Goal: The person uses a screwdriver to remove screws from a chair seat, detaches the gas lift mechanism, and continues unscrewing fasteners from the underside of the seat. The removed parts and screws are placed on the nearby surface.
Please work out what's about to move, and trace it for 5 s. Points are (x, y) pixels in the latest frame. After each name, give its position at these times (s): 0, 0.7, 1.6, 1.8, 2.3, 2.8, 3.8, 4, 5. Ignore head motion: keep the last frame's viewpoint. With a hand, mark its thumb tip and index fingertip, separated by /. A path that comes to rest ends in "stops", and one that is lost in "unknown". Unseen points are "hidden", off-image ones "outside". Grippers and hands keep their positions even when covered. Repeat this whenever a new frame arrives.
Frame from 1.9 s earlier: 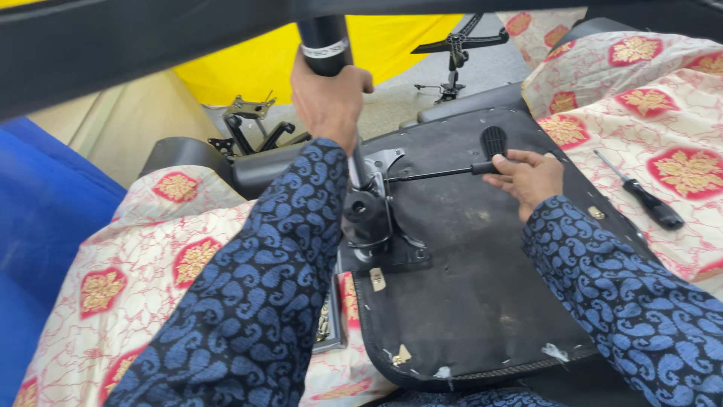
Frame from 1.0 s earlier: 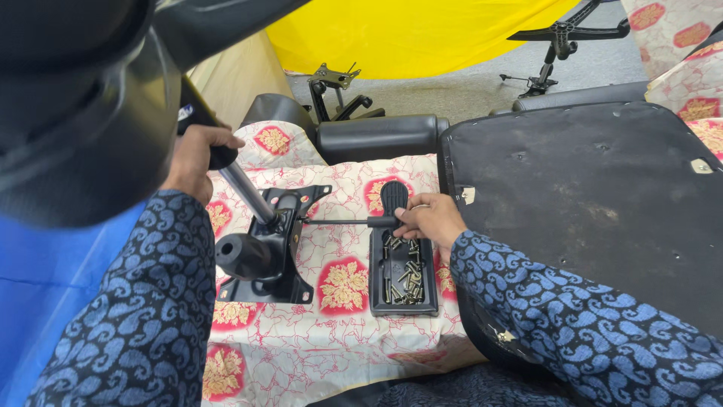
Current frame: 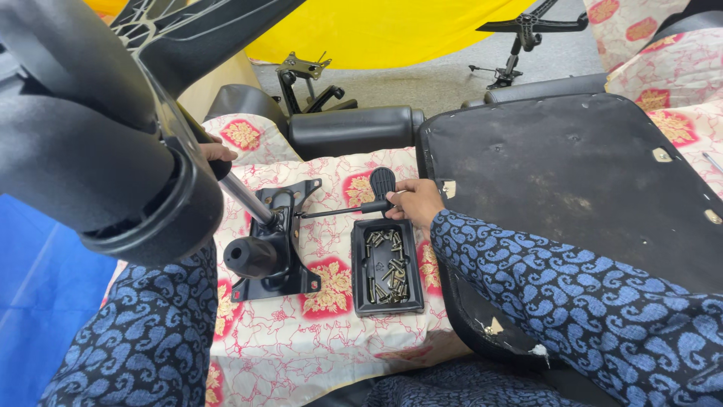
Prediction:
chair base with gas lift and tilt mechanism: (235, 190) (262, 207) (259, 187) stops
black-handled screwdriver: (714, 164) (714, 164) (714, 164) (714, 164) (714, 164) (714, 164) outside outside (544, 132)
left hand: (232, 159)/(218, 182) (226, 149)/(218, 161) (291, 195)/(256, 192) (407, 230)/(349, 218) (425, 268)/(360, 236) (487, 226)/(446, 203) (513, 218)/(464, 190) (514, 222)/(461, 190) (502, 210)/(451, 177)
right hand: (391, 195)/(391, 191) (396, 198)/(398, 192) (494, 204)/(483, 196) (513, 216)/(500, 207) (567, 232)/(553, 224) (688, 200)/(694, 188) outside outside (517, 120)/(527, 88)

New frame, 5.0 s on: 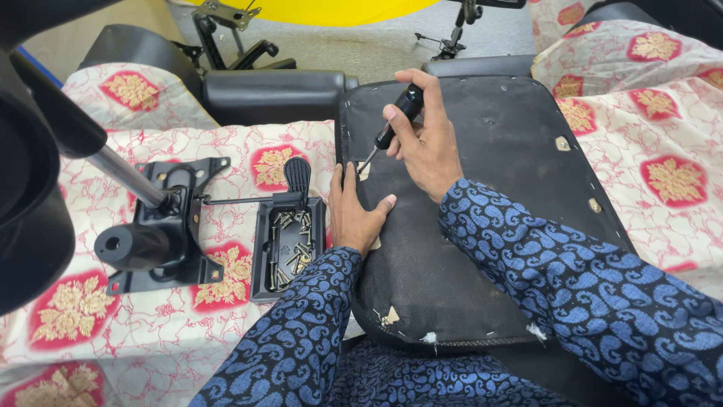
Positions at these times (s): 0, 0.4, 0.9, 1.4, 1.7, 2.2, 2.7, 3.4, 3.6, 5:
black-handled screwdriver: (391, 127) (377, 91) (379, 93) (390, 102) (393, 86) (420, 83) (407, 75) (394, 98) (396, 104) (394, 105)
right hand: (388, 110)/(401, 75) (378, 105)/(387, 71) (369, 116)/(372, 84) (378, 97)/(377, 69) (376, 90)/(373, 60) (393, 94)/(381, 73) (393, 86)/(378, 69) (388, 76)/(381, 68) (392, 82)/(385, 68) (373, 88)/(367, 70)

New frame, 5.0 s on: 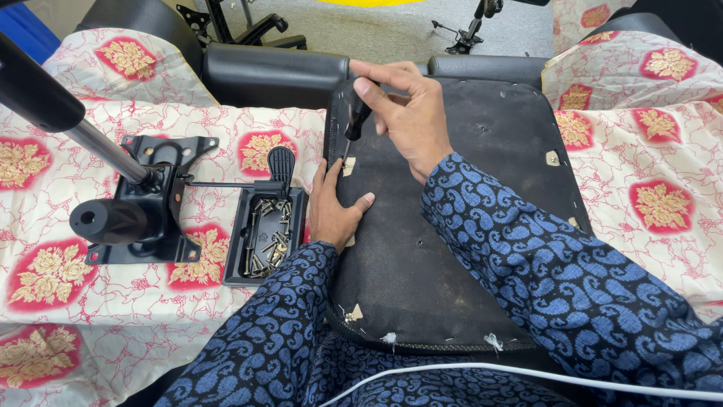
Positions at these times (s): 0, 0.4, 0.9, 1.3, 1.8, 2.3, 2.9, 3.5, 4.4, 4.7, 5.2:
right hand: (357, 87)/(353, 66) (366, 82)/(363, 67) (367, 79)/(364, 67) (372, 78)/(363, 64) (380, 82)/(370, 65) (379, 80)/(376, 59) (368, 84)/(362, 62) (364, 78)/(353, 56) (373, 67)/(372, 58) (378, 79)/(365, 61) (388, 79)/(382, 56)

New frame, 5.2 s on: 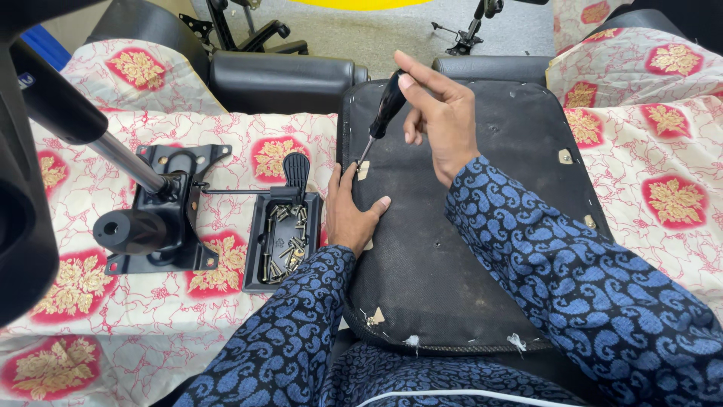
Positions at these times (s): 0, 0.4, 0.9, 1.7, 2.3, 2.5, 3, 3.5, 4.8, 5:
black-handled screwdriver: (382, 119) (379, 117) (378, 119) (372, 120) (376, 119) (374, 118) (369, 123) stops
right hand: (405, 83)/(397, 60) (389, 80)/(391, 54) (389, 73)/(387, 55) (390, 76)/(377, 54) (393, 72)/(387, 55) (383, 73)/(383, 52) (370, 81)/(372, 66) (372, 83)/(368, 71) (373, 77)/(371, 63) (382, 78)/(370, 64)

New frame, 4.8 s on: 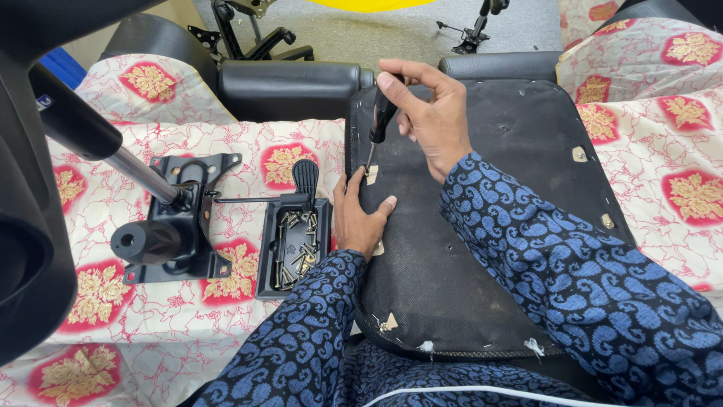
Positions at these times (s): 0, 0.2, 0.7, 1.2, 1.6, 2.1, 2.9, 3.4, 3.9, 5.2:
right hand: (382, 82)/(380, 68) (392, 83)/(380, 69) (392, 86)/(384, 69) (400, 84)/(391, 69) (388, 93)/(388, 71) (393, 80)/(390, 68) (394, 83)/(384, 62) (393, 81)/(385, 58) (403, 80)/(396, 53) (397, 88)/(388, 71)

